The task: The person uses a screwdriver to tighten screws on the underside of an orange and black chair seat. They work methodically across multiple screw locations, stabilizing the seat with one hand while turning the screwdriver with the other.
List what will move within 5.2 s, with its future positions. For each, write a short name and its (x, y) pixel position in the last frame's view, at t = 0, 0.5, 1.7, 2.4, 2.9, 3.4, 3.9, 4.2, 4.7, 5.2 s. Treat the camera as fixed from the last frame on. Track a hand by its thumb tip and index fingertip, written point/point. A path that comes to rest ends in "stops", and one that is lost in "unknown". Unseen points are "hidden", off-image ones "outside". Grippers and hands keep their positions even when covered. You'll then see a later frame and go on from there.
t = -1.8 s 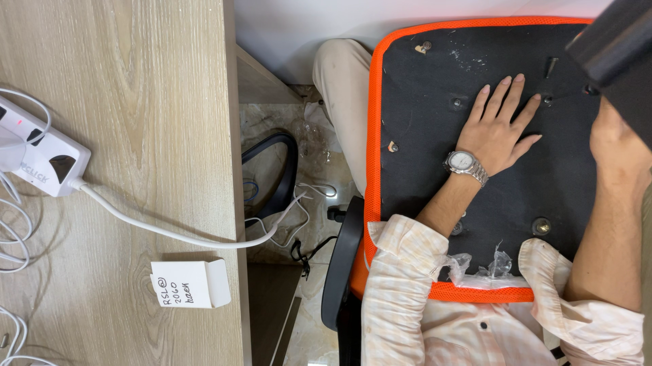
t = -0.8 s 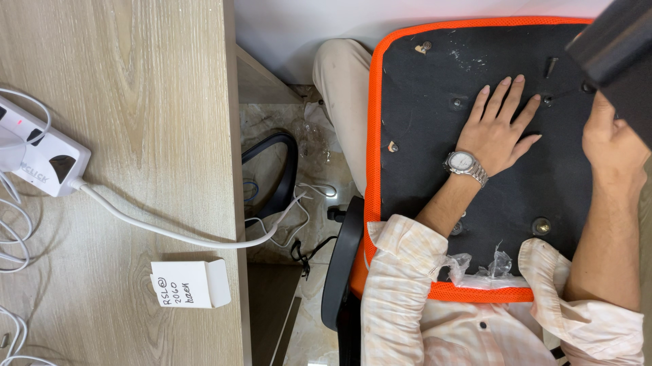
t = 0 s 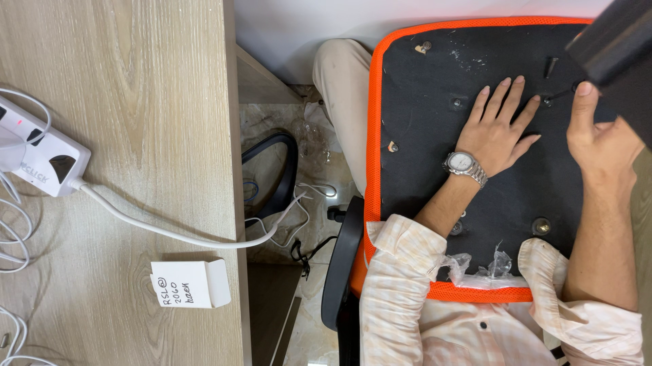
red and black screwdriver: (583, 88) (584, 89) (588, 93) (588, 94) (568, 96) (488, 96) (484, 98) (485, 99) (493, 94) (507, 104)
right hand: (589, 100)/(589, 91) (598, 93)/(590, 89) (583, 105)/(595, 90) (581, 105)/(591, 89) (551, 94)/(570, 81) (504, 113)/(517, 84) (503, 113)/(489, 97) (506, 114)/(499, 85) (500, 119)/(505, 87) (504, 121)/(510, 99)

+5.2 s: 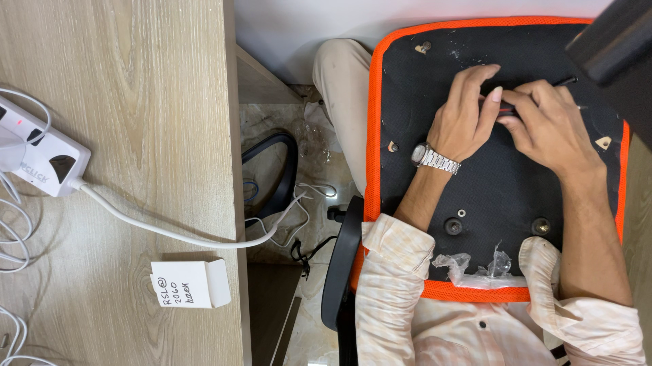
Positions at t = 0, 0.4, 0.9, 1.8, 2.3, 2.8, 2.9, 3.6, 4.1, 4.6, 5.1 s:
red and black screwdriver: (506, 104) (603, 93) (596, 90) (595, 98) (588, 98) (584, 96) (592, 95) (591, 93) (591, 94) (589, 97) (584, 94)
left hand: (498, 92)/(490, 67) (510, 119)/(506, 88) stops
right hand: (504, 121)/(510, 99) (606, 93)/(611, 77) (611, 95)/(608, 77) (604, 101)/(593, 96) (610, 99)/(599, 86) (603, 96)/(597, 88) (612, 97)/(599, 83) (611, 98)/(594, 89) (607, 97)/(591, 94) (608, 103)/(588, 108) (601, 97)/(589, 105)

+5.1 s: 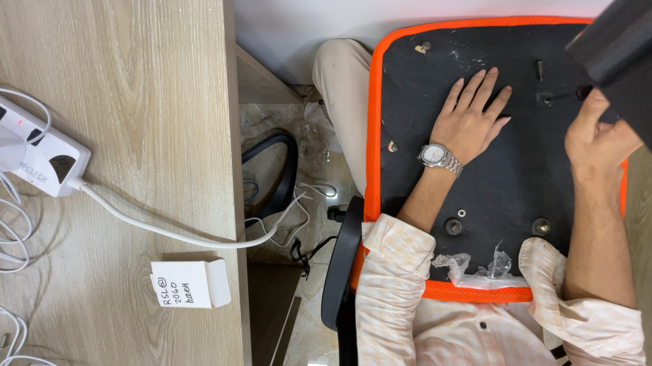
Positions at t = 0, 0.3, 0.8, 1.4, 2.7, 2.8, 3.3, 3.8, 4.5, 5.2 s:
red and black screwdriver: (586, 94) (583, 90) (581, 89) (578, 88) (498, 33) (498, 33) (498, 33) (488, 47) (481, 73) (465, 85)
black bolt: (540, 69) (540, 69) (540, 69) (540, 69) (540, 69) (540, 69) (540, 69) (529, 88) (516, 110) hidden
left hand: (509, 118)/(507, 89) (510, 118)/(507, 89) (510, 118)/(507, 89) (510, 118)/(508, 89) (509, 119)/(509, 88) (509, 119)/(509, 89) (509, 118)/(509, 88) (505, 116)/(504, 85) (503, 103)/(491, 79) (489, 86)/(493, 80)
right hand: (602, 96)/(591, 104) (597, 99)/(591, 100) (591, 99)/(592, 98) (582, 97)/(582, 86) (536, 96)/(539, 86) (543, 94)/(547, 84) (529, 93)/(574, 55) (521, 96)/(521, 79) (535, 87)/(530, 103) (508, 101)/(517, 90)

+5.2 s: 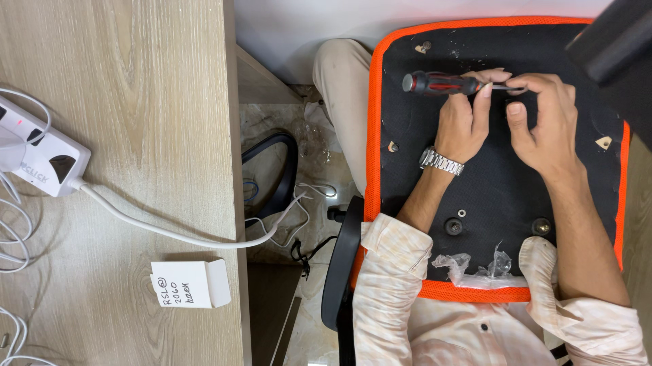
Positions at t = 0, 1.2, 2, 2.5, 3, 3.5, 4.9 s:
red and black screwdriver: (464, 85) (526, 114) (517, 116) (500, 92) (518, 95) (492, 112) (502, 106)
left hand: (488, 86)/(491, 80) (450, 102)/(455, 90) (447, 104)/(458, 98) (447, 104)/(457, 97) (449, 98)/(454, 92) (435, 106)/(453, 96) (435, 103)/(454, 97)
right hand: (506, 101)/(515, 90) (510, 115)/(585, 97) (504, 121)/(569, 97) (488, 98)/(525, 71) (508, 97)/(549, 74) (488, 122)/(512, 103) (505, 111)/(531, 90)

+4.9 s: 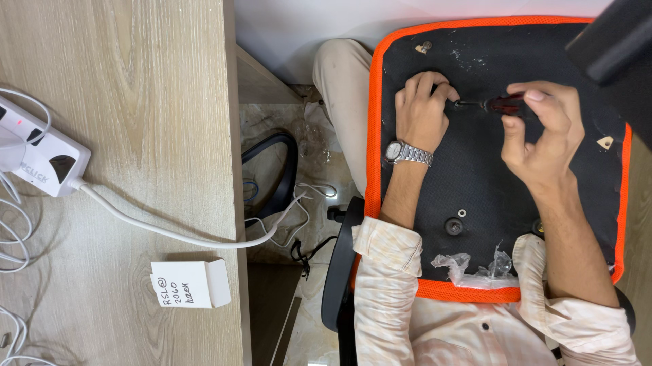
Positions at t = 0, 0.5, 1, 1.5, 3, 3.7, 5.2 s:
red and black screwdriver: (501, 106) (497, 109) (489, 117) (494, 110) (503, 107) (494, 115) (507, 106)
right hand: (505, 110)/(530, 90) (491, 115)/(520, 98) (483, 128)/(504, 107) (495, 120)/(514, 100) (504, 117)/(530, 94) (492, 125)/(518, 98) (514, 114)/(544, 90)

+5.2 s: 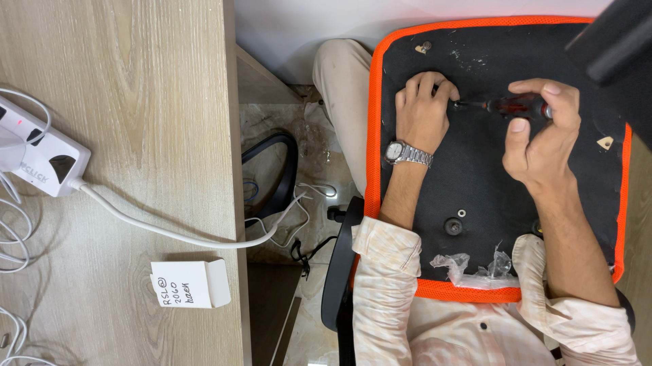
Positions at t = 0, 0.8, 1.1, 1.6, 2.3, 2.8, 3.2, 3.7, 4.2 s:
red and black screwdriver: (507, 106) (476, 121) (471, 116) (480, 117) (485, 117) (481, 118) (466, 128) (461, 136) (455, 141)
right hand: (514, 113)/(544, 90) (465, 126)/(482, 119) (468, 125)/(473, 117) (470, 124)/(476, 114) (481, 120)/(503, 104) (470, 126)/(490, 108) (453, 133)/(466, 125) (442, 146)/(455, 135) (437, 151)/(444, 135)

